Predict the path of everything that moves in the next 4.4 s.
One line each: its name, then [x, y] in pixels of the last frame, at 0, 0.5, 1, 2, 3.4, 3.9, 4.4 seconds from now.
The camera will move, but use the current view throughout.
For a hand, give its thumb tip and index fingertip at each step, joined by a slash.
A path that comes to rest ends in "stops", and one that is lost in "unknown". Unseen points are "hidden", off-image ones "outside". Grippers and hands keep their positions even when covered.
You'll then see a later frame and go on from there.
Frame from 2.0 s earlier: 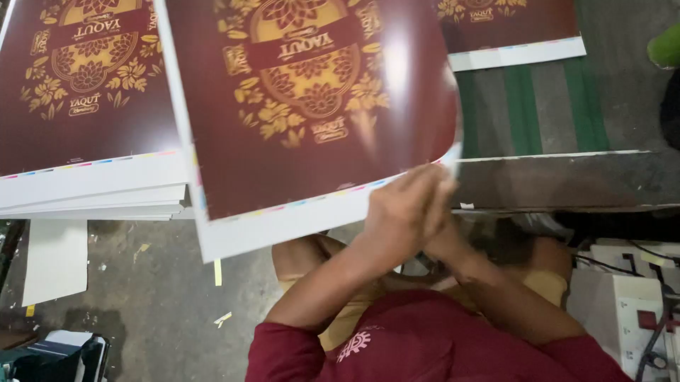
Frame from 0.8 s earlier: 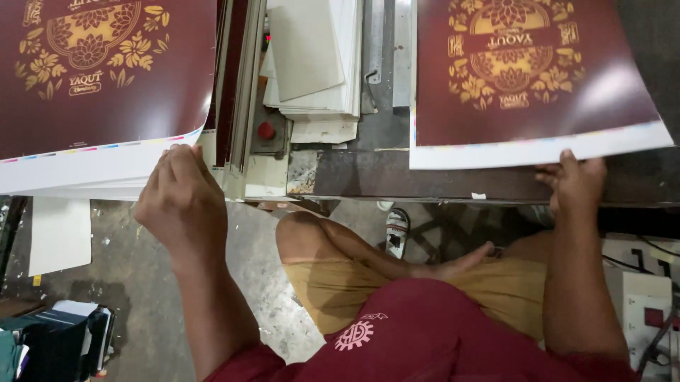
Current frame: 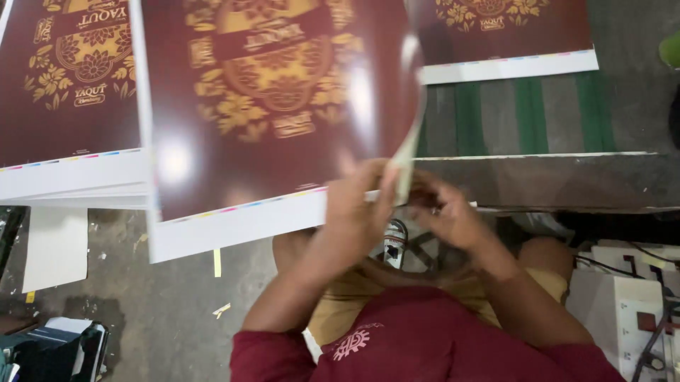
maroon and gold printed sheet: [274, 58] [463, 52] [515, 78] [503, 30] hidden hidden hidden
maroon and gold printed sheet: [76, 58] [76, 58] [76, 58] [294, 62] [503, 54] [497, 32] [497, 32]
maroon and gold printed sheet: hidden hidden hidden [83, 62] [101, 62] [211, 70] [409, 61]
left hand: [397, 173]/[395, 168] [331, 167]/[331, 153] [211, 162]/[184, 151] [398, 164]/[398, 158] [179, 151]/[180, 165] [296, 168]/[298, 173] [455, 191]/[442, 161]
right hand: [408, 213]/[404, 175] [521, 168]/[528, 159] [582, 190]/[591, 176] [415, 200]/[417, 169] [558, 152]/[562, 143] [487, 169]/[486, 153] [461, 179]/[464, 170]

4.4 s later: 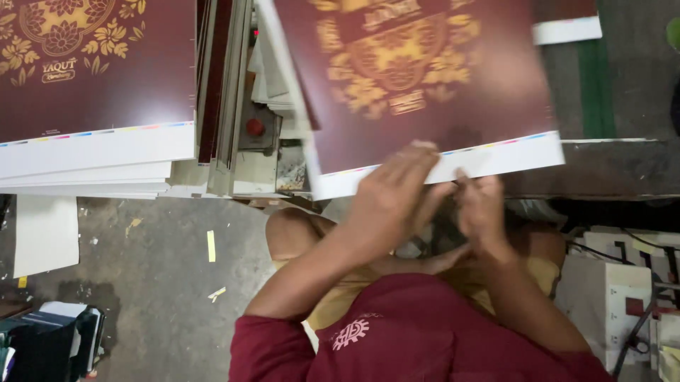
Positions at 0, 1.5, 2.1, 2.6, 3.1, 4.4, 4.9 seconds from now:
maroon and gold printed sheet: [404, 48] [510, 19] [510, 19] hidden hidden hidden hidden
maroon and gold printed sheet: [80, 48] [111, 59] [384, 51] [499, 67] [506, 64] outside hidden
maroon and gold printed sheet: hidden hidden [79, 51] [79, 51] [79, 51] [178, 36] [421, 33]
left hand: [450, 184]/[438, 153] [208, 156]/[211, 174] [470, 198]/[461, 169] [246, 134]/[188, 114] [195, 135]/[169, 130] [308, 141]/[305, 135] [350, 155]/[351, 129]
right hand: [458, 170]/[461, 160] [528, 162]/[531, 148] [441, 186]/[444, 169] [562, 177]/[570, 166] [558, 178]/[563, 169] [429, 153]/[428, 138] [494, 155]/[495, 152]

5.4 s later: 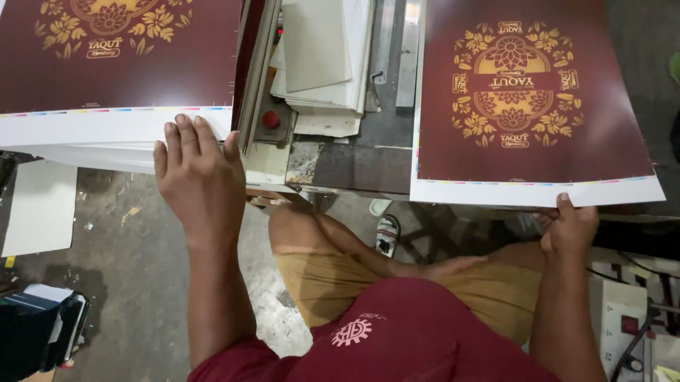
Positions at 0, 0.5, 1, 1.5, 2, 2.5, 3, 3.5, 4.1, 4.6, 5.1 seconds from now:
maroon and gold printed sheet: [517, 85] [527, 23] outside outside hidden hidden hidden hidden hidden hidden hidden
maroon and gold printed sheet: [112, 32] [119, 20] [108, 27] [398, 36] [527, 77] [533, 33] [489, 10] [489, 10] hidden hidden hidden
maroon and gold printed sheet: hidden hidden [118, 22] [118, 22] [118, 22] [118, 22] [118, 22] [114, 35] [159, 22] [297, 33] [533, 17]
left hand: [233, 132]/[194, 117] [215, 120]/[211, 146] [157, 88]/[164, 110] [482, 241]/[481, 230] [416, 284]/[428, 274] [414, 288]/[424, 278] [415, 284]/[420, 275] [404, 292]/[414, 284] [406, 290]/[413, 281] [395, 275]/[397, 270] [216, 152]/[159, 124]
right hand: [561, 192]/[565, 185] [560, 103]/[560, 99] [508, 145]/[513, 130] [468, 166]/[464, 171] [573, 200]/[579, 189] [586, 126]/[587, 118] [449, 124]/[452, 108] [247, 144]/[227, 132] [312, 110]/[299, 110] [429, 80]/[432, 68] [576, 107]/[582, 100]

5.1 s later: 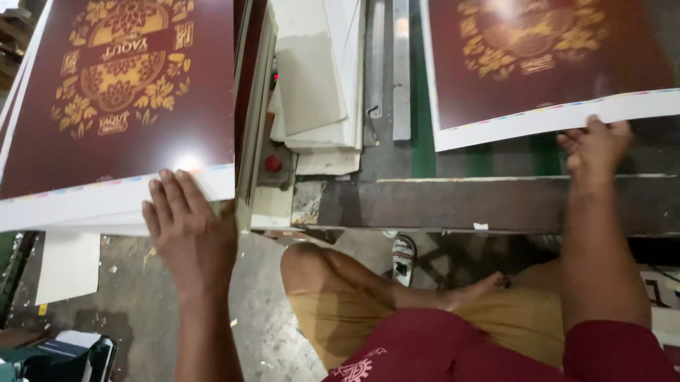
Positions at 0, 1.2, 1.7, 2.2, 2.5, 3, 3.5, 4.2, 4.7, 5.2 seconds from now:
maroon and gold printed sheet: [537, 30] outside hidden hidden hidden hidden hidden hidden hidden hidden
maroon and gold printed sheet: [125, 58] [297, 6] [518, 27] [517, 16] outside outside outside hidden hidden hidden
maroon and gold printed sheet: hidden [171, 25] [171, 25] [170, 15] outside outside outside [527, 14] outside outside
maroon and gold printed sheet: hidden hidden hidden hidden hidden [158, 22] [158, 22] [158, 22] [176, 45] [314, 20]
left hand: [231, 194]/[177, 173] [428, 160]/[428, 123] [258, 170]/[195, 149] [223, 179]/[213, 166] [227, 169]/[225, 166] [176, 158]/[176, 177] [460, 131]/[451, 115] [249, 167]/[219, 141] [257, 180]/[245, 168] [419, 149]/[414, 116]
right hand: [593, 115]/[599, 107] [386, 188]/[391, 155] [555, 142]/[566, 130] [568, 106]/[575, 93] [571, 71]/[583, 60] [530, 52]/[551, 48] [415, 145]/[423, 150] [568, 109]/[568, 106] [523, 103]/[529, 95] [382, 185]/[388, 146]

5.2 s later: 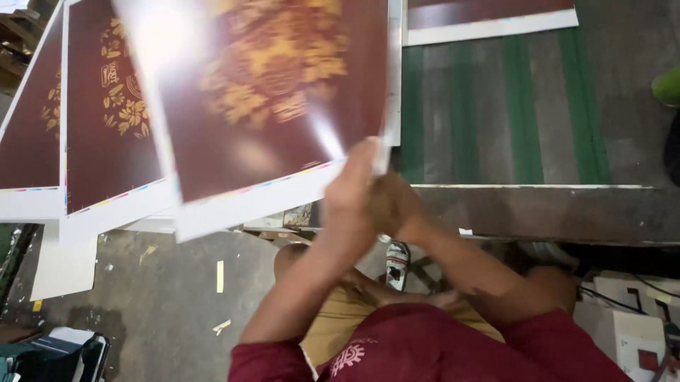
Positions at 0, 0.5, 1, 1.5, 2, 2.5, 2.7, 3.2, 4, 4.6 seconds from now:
maroon and gold printed sheet: [271, 53] [498, 73] [503, 62] [491, 2] [491, 2] hidden hidden hidden hidden hidden
maroon and gold printed sheet: [115, 90] [115, 90] [169, 70] [150, 69] [302, 76] [502, 95] [520, 100] [493, 54] [493, 43] hidden
maroon and gold printed sheet: [34, 117] [34, 117] [34, 117] [34, 117] [34, 117] [34, 117] [34, 117] [108, 88] [275, 104] [507, 101]
left hand: [384, 174]/[376, 143] [279, 193]/[227, 153] [200, 187]/[197, 175] [187, 179]/[183, 171] [401, 211]/[396, 189] [219, 178]/[151, 157] [204, 193]/[170, 174] [166, 209]/[161, 219] [417, 214]/[413, 205] [191, 201]/[123, 199]
right hand: [355, 203]/[361, 165] [545, 180]/[546, 173] [547, 153]/[546, 149] [533, 109]/[542, 103] [423, 174]/[419, 163] [585, 211]/[593, 194] [590, 214]/[606, 194] [544, 122]/[543, 117] [394, 239]/[395, 198] [587, 209]/[596, 195]

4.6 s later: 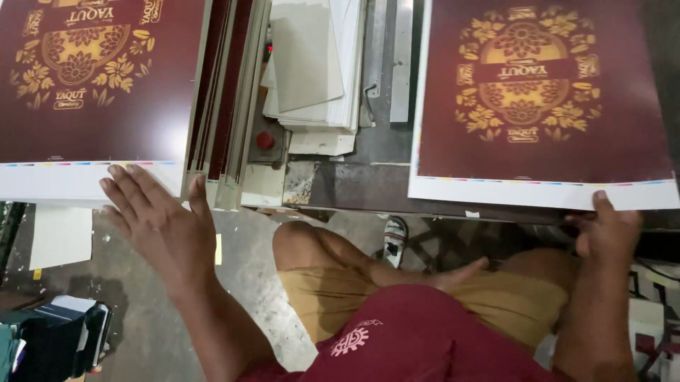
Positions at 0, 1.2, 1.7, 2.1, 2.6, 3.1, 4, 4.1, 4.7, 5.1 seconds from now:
maroon and gold printed sheet: [529, 74] [566, 12] [566, 12] hidden hidden hidden hidden hidden hidden hidden
maroon and gold printed sheet: [90, 45] [166, 42] [438, 40] [533, 79] [517, 37] [510, 18] hidden hidden hidden hidden
maroon and gold printed sheet: hidden [110, 49] [110, 49] [110, 49] [120, 56] [251, 62] [530, 91] [536, 94] [517, 39] [513, 23]
maroon and gold printed sheet: hidden hidden hidden hidden hidden [78, 85] [78, 85] [78, 85] [97, 78] [201, 71]
left hand: [192, 175]/[120, 171] [291, 179]/[276, 178] [412, 201]/[397, 168] [234, 180]/[158, 162] [181, 179]/[180, 180] [358, 183]/[352, 189] [218, 174]/[169, 167] [219, 179]/[180, 174] [154, 169]/[165, 193] [302, 186]/[306, 177]
right hand: [598, 192]/[608, 178] [461, 167]/[461, 149] [485, 173]/[484, 164] [599, 202]/[600, 192] [567, 133]/[565, 126] [441, 184]/[438, 160] [587, 209]/[589, 197] [589, 211]/[593, 201] [549, 147]/[548, 142] [466, 181]/[465, 163]

